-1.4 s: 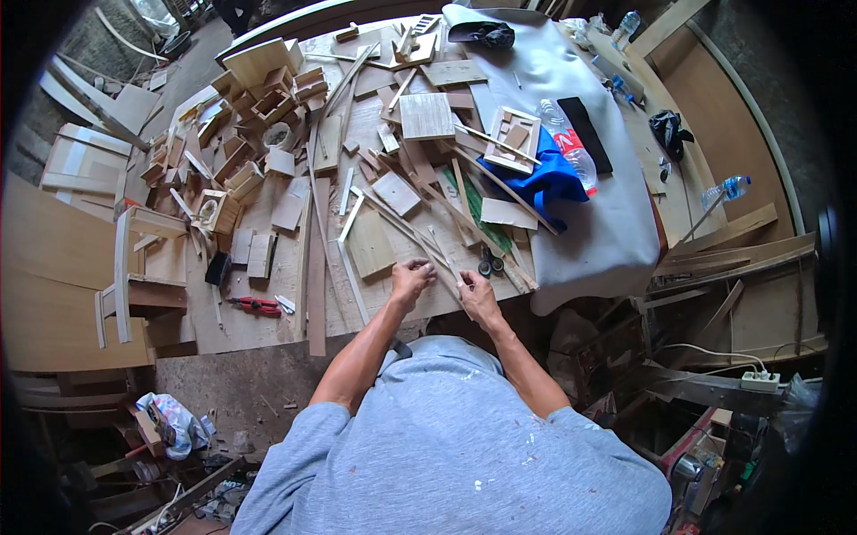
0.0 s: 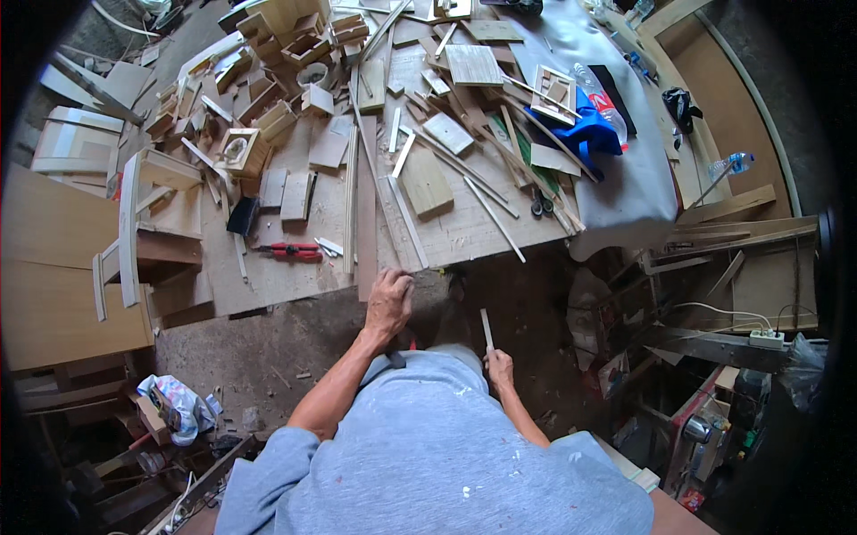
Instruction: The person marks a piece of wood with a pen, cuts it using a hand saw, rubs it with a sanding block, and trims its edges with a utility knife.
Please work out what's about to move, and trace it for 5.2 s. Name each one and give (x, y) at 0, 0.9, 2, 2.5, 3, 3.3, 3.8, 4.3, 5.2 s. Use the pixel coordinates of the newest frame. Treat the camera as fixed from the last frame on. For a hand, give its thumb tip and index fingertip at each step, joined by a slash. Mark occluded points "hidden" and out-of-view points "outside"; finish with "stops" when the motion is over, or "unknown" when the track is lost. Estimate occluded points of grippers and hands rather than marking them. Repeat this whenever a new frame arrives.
short flat pale wood strip: (487, 330) (518, 299) (534, 282) (504, 268) (373, 196) (385, 196) hidden hidden hidden
long thin wooden stick: (494, 218) (494, 218) (494, 218) (494, 218) (494, 218) (494, 218) (467, 190) (446, 188) (468, 186)
short narrow pale wood strip: (403, 155) (403, 155) (403, 155) (403, 155) (403, 155) (403, 155) (403, 155) (393, 171) (390, 190)
left hand: (411, 289)/(411, 281) (447, 314)/(456, 290) (295, 291)/(310, 278) (288, 297)/(280, 299) (370, 190)/(375, 190) (346, 181)/(350, 182) (410, 171)/(402, 171) (399, 191)/(393, 191) (403, 201)/(401, 204)
right hand: (488, 342)/(485, 355) (520, 322)/(520, 319) (547, 296)/(548, 295) (509, 281)/(505, 278) (417, 216)/(411, 207) (466, 209)/(459, 203) (460, 200)/(459, 194) (428, 199)/(439, 181) (465, 188)/(462, 175)

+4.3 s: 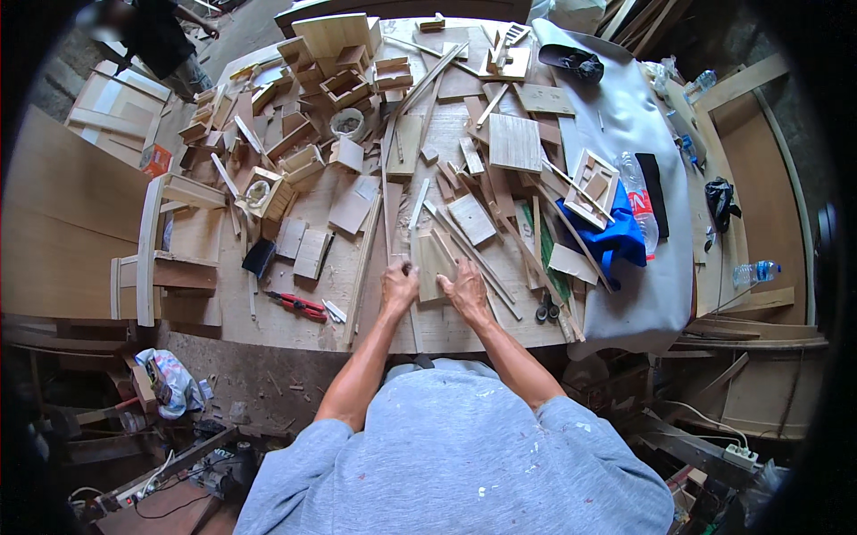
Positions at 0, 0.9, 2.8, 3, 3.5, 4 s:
tan rectangular wood block: (433, 267) (441, 265) (442, 278) (441, 279) (426, 284) (430, 284)
whitish rectangular wood block: (471, 219) (471, 219) (473, 210) (475, 247) (449, 286) (451, 285)
long thin wooden stick: (462, 274) (483, 279) (498, 316) stops
short narrow pale wood strip: (414, 249) (407, 265) (403, 224) stops
left hand: (416, 267)/(411, 263) (418, 277)/(416, 277) (426, 298)/(426, 266) (419, 301)/(426, 265) (430, 312)/(446, 272) (431, 316)/(447, 269)
right hand: (442, 280)/(458, 263) (480, 279)/(481, 264) (472, 233)/(484, 214) (468, 268)/(484, 255) (438, 318)/(462, 290) (448, 316)/(469, 292)

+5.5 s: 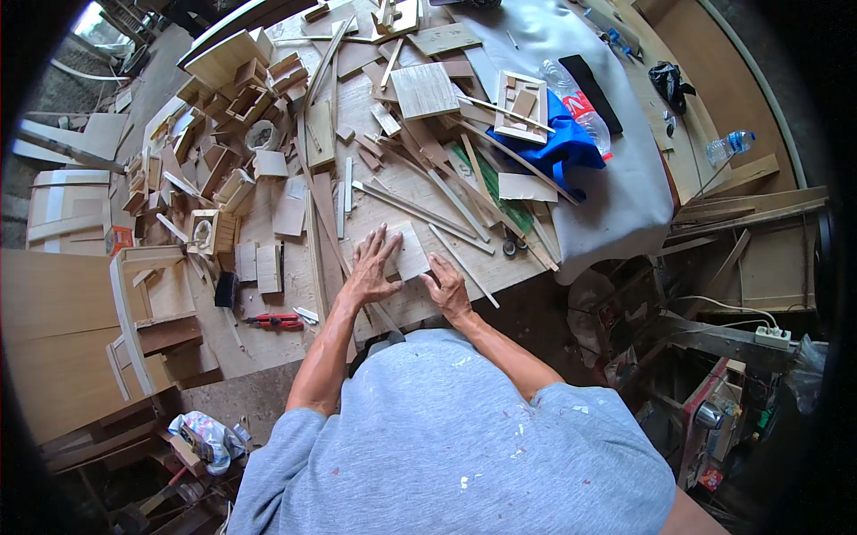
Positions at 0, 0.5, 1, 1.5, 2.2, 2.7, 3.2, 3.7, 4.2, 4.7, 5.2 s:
black pen: hidden hidden hidden (310, 248) (304, 282) (446, 228) (433, 224) (453, 217) (434, 264) (435, 266) (441, 264)
right hand: (424, 277)/(430, 257) (424, 277)/(435, 251) (436, 269)/(435, 251) (318, 251)/(312, 249) (329, 269)/(328, 265) (460, 229)/(455, 225) (443, 219)/(441, 221) (439, 217)/(436, 223) (424, 266)/(427, 261) (424, 266)/(429, 264) (429, 264)/(434, 267)

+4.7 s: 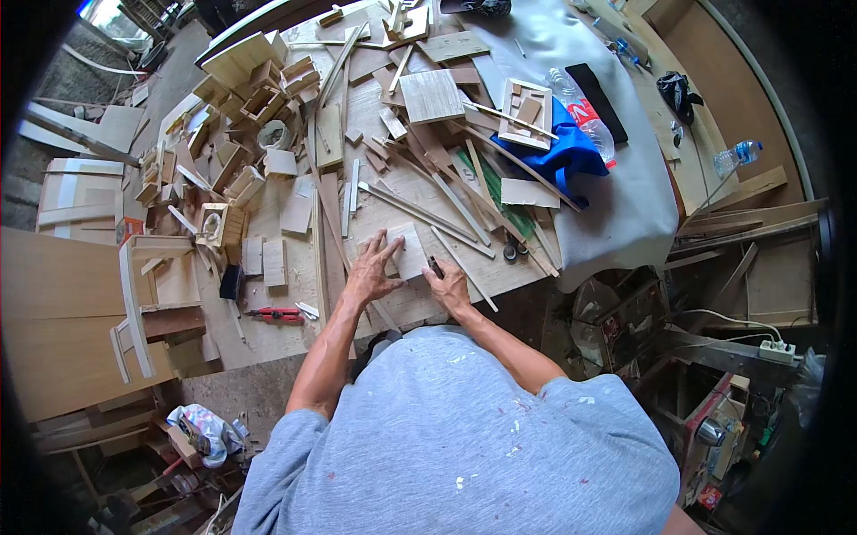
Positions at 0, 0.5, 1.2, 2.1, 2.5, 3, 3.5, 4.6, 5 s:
black pen: (437, 269) (442, 266) (440, 240) (448, 247) (454, 252) (426, 243) (423, 249) (442, 230) (436, 235)
right hand: (425, 268)/(431, 266) (430, 266)/(436, 270) (426, 232)/(434, 241) (434, 242)/(432, 236) (444, 254)/(442, 252) (418, 252)/(425, 250) (417, 253)/(421, 244) (427, 224)/(428, 228) (422, 233)/(424, 229)

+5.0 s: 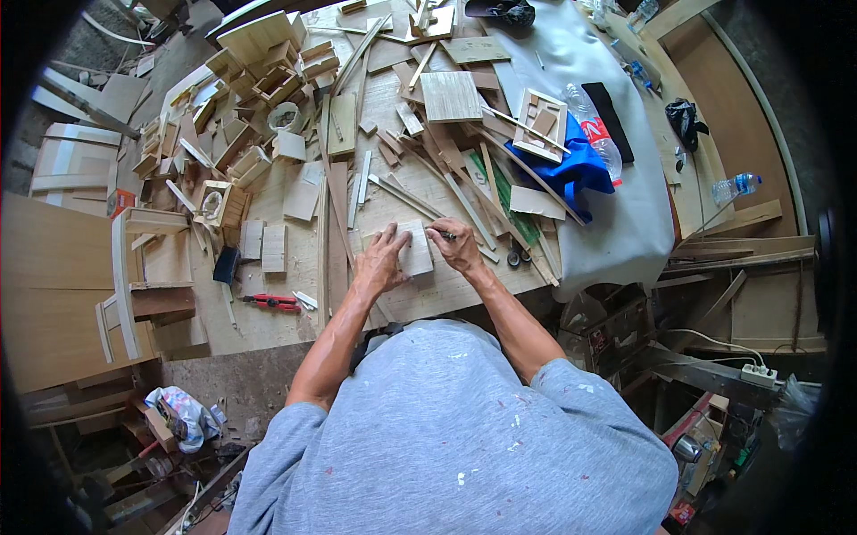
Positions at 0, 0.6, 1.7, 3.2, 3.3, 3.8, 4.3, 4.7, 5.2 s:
black pen: (443, 235) (439, 231) (446, 240) (458, 255) (458, 238) (460, 248) (441, 233) (437, 224) (433, 192)
right hand: (430, 231)/(431, 228) (427, 230)/(428, 226) (438, 240)/(434, 233) (445, 255)/(445, 262) (443, 238)/(441, 244) (451, 251)/(449, 249) (434, 235)/(433, 238) (431, 232)/(433, 238) (422, 193)/(420, 194)

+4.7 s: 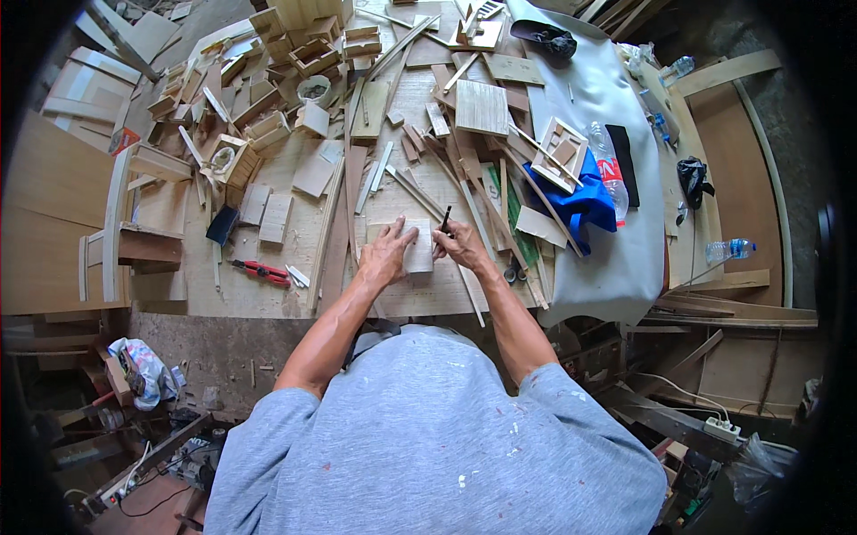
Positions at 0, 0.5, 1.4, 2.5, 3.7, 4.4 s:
tan rectangular wood block: (390, 246) (390, 246) (387, 242) (399, 241) (407, 249) (253, 322)
whitish rectangular wood block: (418, 246) (416, 247) (416, 243) (493, 258) (475, 233) (475, 233)
black pen: (443, 226) (446, 195) (453, 278) hidden hidden hidden
left hand: (401, 272)/(417, 230) (406, 260)/(415, 231) (401, 267)/(415, 240) (375, 283)/(363, 285) (407, 275)/(388, 234) (271, 339)/(232, 320)
right hand: (436, 233)/(436, 239) (436, 193)/(433, 194) (447, 275)/(447, 280) (492, 268)/(491, 256) (569, 237)/(573, 242) (315, 294)/(307, 277)

